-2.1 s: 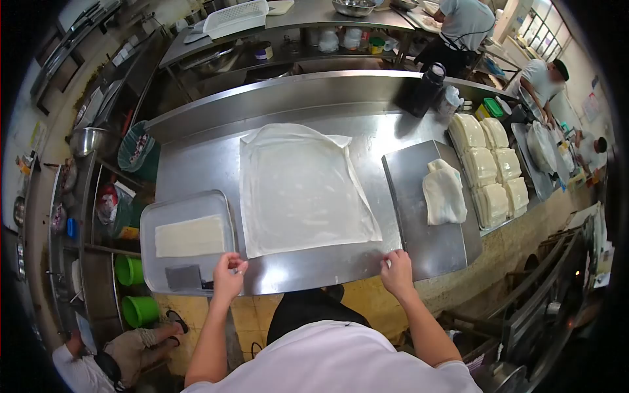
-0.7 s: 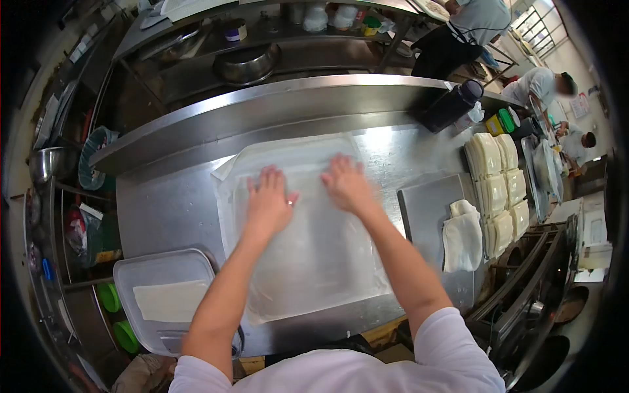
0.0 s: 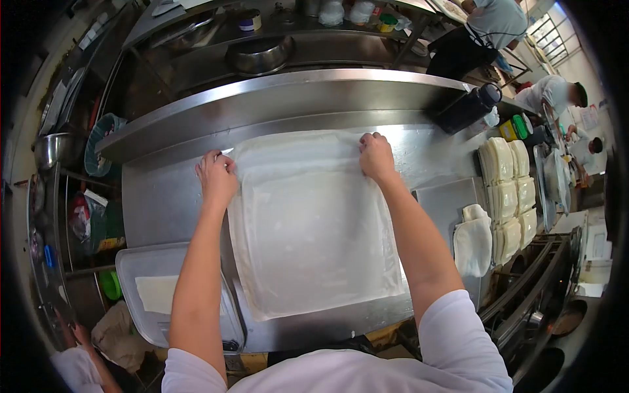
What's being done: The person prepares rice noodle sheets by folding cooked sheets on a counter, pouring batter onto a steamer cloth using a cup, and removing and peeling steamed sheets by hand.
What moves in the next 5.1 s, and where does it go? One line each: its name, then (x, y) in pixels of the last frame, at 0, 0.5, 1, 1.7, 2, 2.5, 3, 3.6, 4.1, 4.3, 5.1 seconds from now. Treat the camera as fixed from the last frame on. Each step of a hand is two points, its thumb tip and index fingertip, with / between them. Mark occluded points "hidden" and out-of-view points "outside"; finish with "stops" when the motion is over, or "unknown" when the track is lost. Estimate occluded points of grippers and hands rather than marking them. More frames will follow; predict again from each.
white steamer cloth: (313, 224) (315, 247) (312, 250) (315, 266) (320, 264) (320, 264) (320, 264) (320, 264) hidden hidden hidden
left hand: (230, 168)/(229, 162) (229, 247)/(229, 238) (248, 243)/(246, 232) (271, 344)/(268, 331) (355, 370)/(357, 355) outside/(398, 388) outside outside outside outside outside
right hand: (363, 148)/(364, 141) (390, 218)/(389, 211) (357, 238)/(344, 212) (382, 313)/(379, 301) (386, 360)/(392, 347) outside/(409, 384) outside outside outside outside outside

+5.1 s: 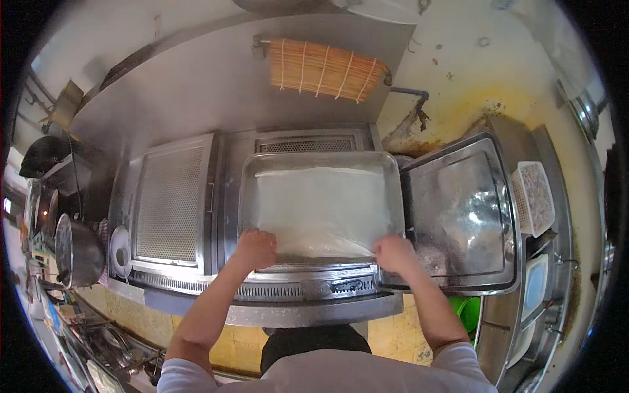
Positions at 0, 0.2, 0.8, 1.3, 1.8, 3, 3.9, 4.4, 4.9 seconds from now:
white steamer cloth: (319, 212) (322, 213) (323, 219) (312, 187) (112, 266) (57, 289) (166, 253) (170, 230) (169, 218)
left hand: (269, 252)/(270, 247) (281, 197)/(281, 189) (271, 184)/(268, 184) (182, 166)/(192, 170) unknown
right hand: (381, 251)/(382, 251) (373, 194)/(371, 189) (379, 185)/(381, 182) (459, 155)/(451, 147) unknown

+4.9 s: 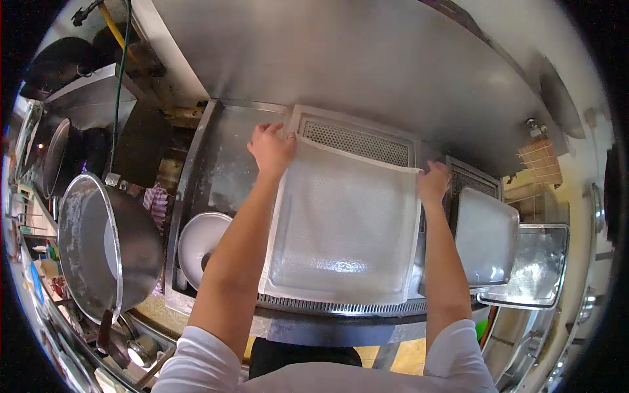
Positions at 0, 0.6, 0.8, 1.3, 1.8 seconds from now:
left hand: (287, 134)/(281, 128) (283, 150)/(289, 132) (286, 154)/(290, 135) (278, 155)/(292, 135) (280, 294)/(283, 281)
right hand: (426, 168)/(431, 163) (324, 165)/(327, 151) (294, 146)/(290, 136) (268, 295)/(271, 285) (383, 299)/(384, 294)

